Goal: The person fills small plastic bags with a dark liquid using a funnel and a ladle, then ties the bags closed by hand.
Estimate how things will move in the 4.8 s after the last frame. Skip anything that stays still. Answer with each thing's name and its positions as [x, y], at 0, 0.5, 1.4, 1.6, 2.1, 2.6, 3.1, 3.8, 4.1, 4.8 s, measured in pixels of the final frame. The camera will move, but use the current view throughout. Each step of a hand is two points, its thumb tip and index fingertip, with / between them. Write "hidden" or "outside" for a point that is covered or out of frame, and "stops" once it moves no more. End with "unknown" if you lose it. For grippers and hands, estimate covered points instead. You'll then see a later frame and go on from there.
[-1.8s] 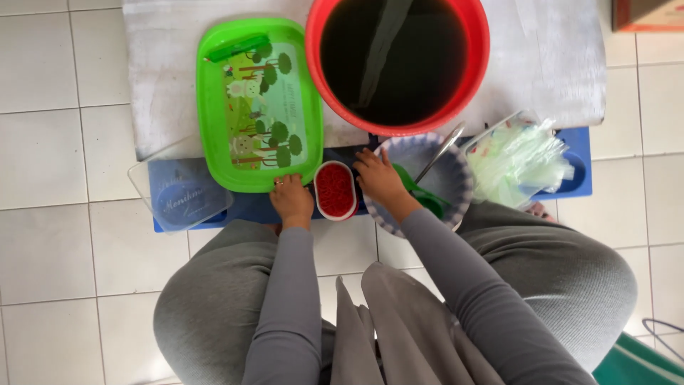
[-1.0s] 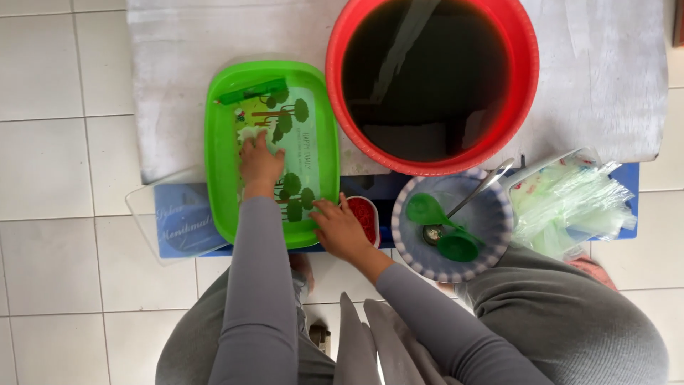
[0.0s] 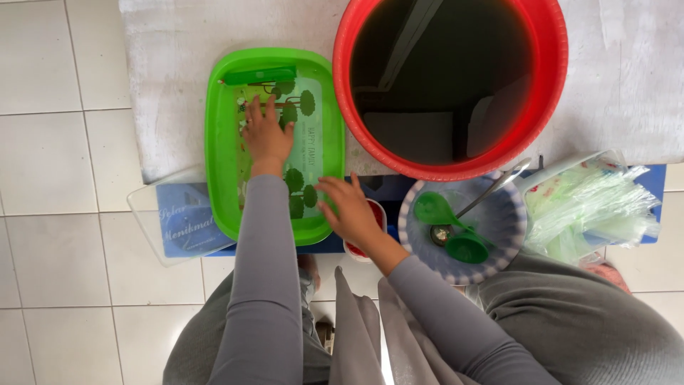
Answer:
small clear plastic bag: hidden hidden hidden hidden hidden [629, 176] [423, 271] [393, 262] [422, 263] [427, 263]
green plastic funnel: [467, 248] [467, 248] [467, 248] [467, 248] [467, 248] [467, 248] [463, 238] [458, 225] [530, 238] [530, 303]
left hand: [290, 124]/[272, 98] [441, 148]/[446, 131] [437, 263]/[439, 246] [434, 266]/[437, 250] [427, 265]/[429, 250] [456, 275]/[456, 255] [428, 260]/[446, 248] [416, 270]/[409, 246] [431, 278]/[430, 254] [436, 280]/[437, 255]
right hand: [320, 202]/[314, 187] [443, 230]/[432, 225] outside [590, 200]/[582, 198] [549, 193]/[547, 197] [599, 206]/[597, 204] [428, 274]/[428, 259] [478, 210]/[471, 209] [536, 213]/[530, 196] [519, 253]/[516, 240]

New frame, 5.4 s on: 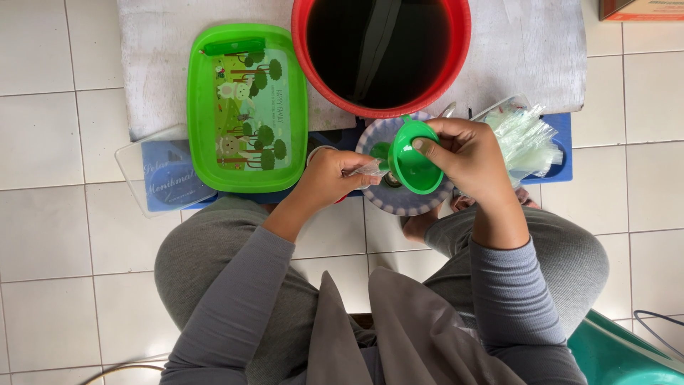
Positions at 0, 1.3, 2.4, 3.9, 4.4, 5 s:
small clear plastic bag: [366, 170] hidden hidden [358, 118] [344, 113] [339, 105]
green plastic funnel: [417, 156] [302, 81] [346, 90] [342, 88] [335, 74] [326, 62]
green plastic ladle: [382, 153] [395, 158] [402, 80] [360, 64] [398, 32] [397, 86]
left hand: [377, 182]/[378, 163] [316, 104]/[303, 115] [339, 100]/[335, 89] [352, 107]/[339, 105] [336, 92]/[332, 102] [335, 91]/[332, 96]
right hand: [417, 143]/[415, 133] [432, 171]/[430, 171] [439, 76]/[431, 77] [427, 49]/[411, 45] [458, 35]/[439, 31] [434, 82]/[429, 82]

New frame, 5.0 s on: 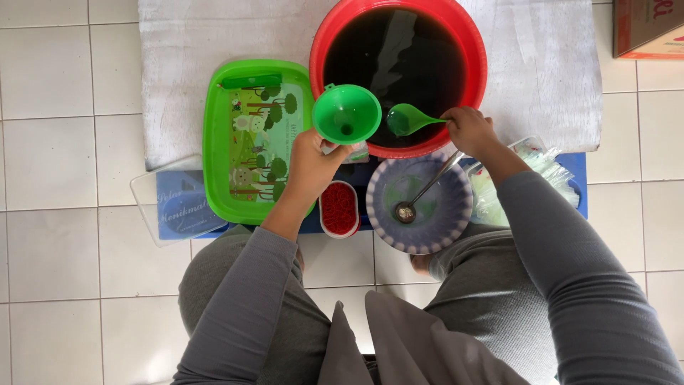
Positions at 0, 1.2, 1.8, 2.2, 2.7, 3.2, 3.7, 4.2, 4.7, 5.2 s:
small clear plastic bag: [357, 153] hidden hidden hidden [350, 162] hidden hidden hidden [342, 168] hidden
green plastic funnel: [346, 114] [366, 136] [356, 143] [348, 136] [329, 133] [340, 142] [365, 150] [355, 142] [342, 127] [338, 128]
green plastic ladle: [410, 120] [383, 119] [373, 134] [407, 74] [408, 115] [403, 106] [398, 100] [375, 119] [423, 66] [406, 112]
left hand: [353, 139]/[351, 144] [369, 164]/[362, 155] [357, 158]/[343, 123] [349, 154]/[341, 147] [339, 151]/[321, 161] [343, 150]/[320, 164] [365, 155]/[353, 163] [358, 157]/[352, 159] [352, 146]/[316, 162] [337, 143]/[324, 163]
right hand: [449, 120]/[443, 118] [451, 116]/[435, 110] [448, 116]/[416, 116] [469, 84]/[450, 78] [445, 115]/[439, 114] [452, 103]/[440, 100] [475, 97]/[451, 93] [453, 112]/[427, 107] [475, 85]/[460, 77] [443, 112]/[436, 111]

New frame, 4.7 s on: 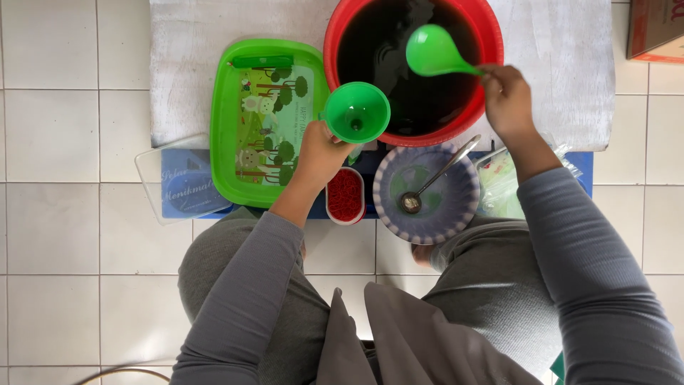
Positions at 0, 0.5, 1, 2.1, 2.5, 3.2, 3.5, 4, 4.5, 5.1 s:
green plastic funnel: [356, 112] [353, 113] [363, 118] [359, 110] [359, 112] [360, 116] [367, 120] [367, 125] [366, 114] [369, 115]
green plastic ladle: [439, 56] [417, 104] [430, 61] [438, 57] [430, 103] [439, 87] [428, 64] [381, 105] [433, 54] [419, 115]
left hand: [365, 133]/[328, 147] [351, 128]/[336, 149] [375, 140]/[348, 149] [364, 128]/[337, 144] [357, 127]/[339, 149] [356, 131]/[336, 152] [373, 139]/[341, 150] [373, 139]/[340, 150] [373, 135]/[346, 148] [374, 128]/[349, 152]
right hand: [492, 78]/[476, 69] [454, 106]/[447, 104] [491, 72]/[471, 71] [488, 73]/[477, 63] [463, 102]/[465, 101] [485, 82]/[479, 85] [491, 66]/[476, 66] [446, 102]/[430, 94] [472, 74]/[460, 76] [450, 112]/[448, 115]

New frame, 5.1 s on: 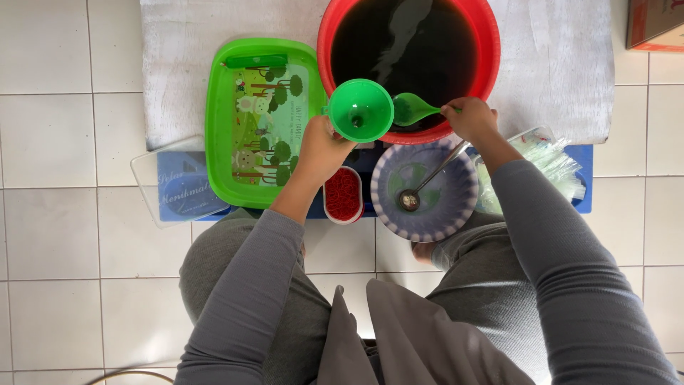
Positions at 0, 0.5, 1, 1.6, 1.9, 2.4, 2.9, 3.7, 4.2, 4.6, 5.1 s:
green plastic funnel: [360, 110] [364, 114] [371, 123] [367, 122] [359, 112] [360, 111] [361, 113] [380, 125] [374, 115] [370, 115] [363, 117]
green plastic ladle: [414, 109] [418, 68] [396, 87] [396, 85] [426, 68] [409, 109] [417, 89] [397, 102] [426, 68] [412, 110] [422, 96]
left hand: [366, 123]/[342, 149] [372, 135]/[343, 148] [376, 142]/[342, 147] [374, 137]/[337, 145] [365, 133]/[335, 145] [361, 125]/[338, 149] [362, 127]/[338, 149] [389, 138]/[352, 148] [374, 133]/[342, 144] [368, 128]/[342, 149] [362, 129]/[339, 151]
right hand: [445, 106]/[444, 108] [466, 69]/[458, 76] [455, 81]/[447, 92] [453, 75]/[444, 77] [469, 70]/[463, 76] [441, 103]/[442, 104] [456, 85]/[455, 88] [452, 90]/[444, 86] [469, 76]/[462, 75] [441, 108]/[441, 108] [457, 92]/[457, 97]

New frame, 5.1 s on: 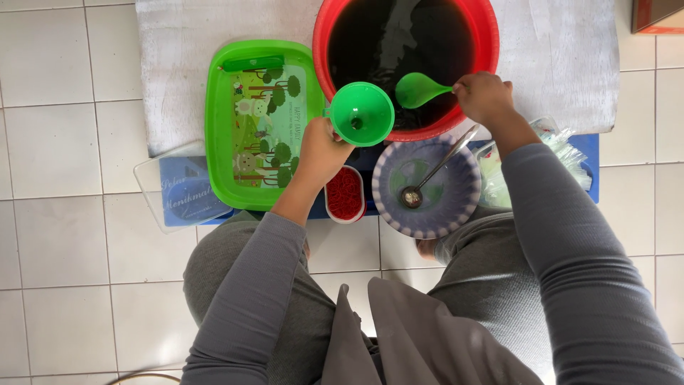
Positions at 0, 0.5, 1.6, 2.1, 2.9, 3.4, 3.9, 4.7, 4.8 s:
green plastic ladle: [421, 90] [409, 54] [416, 61] [432, 101] [435, 75] [400, 62] [378, 102] [418, 110] [412, 111]
right hand: [457, 84]/[457, 89] [470, 55]/[454, 63] [473, 58]/[463, 67] [466, 98]/[466, 98] [478, 75]/[475, 76] [465, 58]/[453, 65] [438, 88]/[425, 80] [451, 101]/[451, 101] [440, 104]/[440, 105]

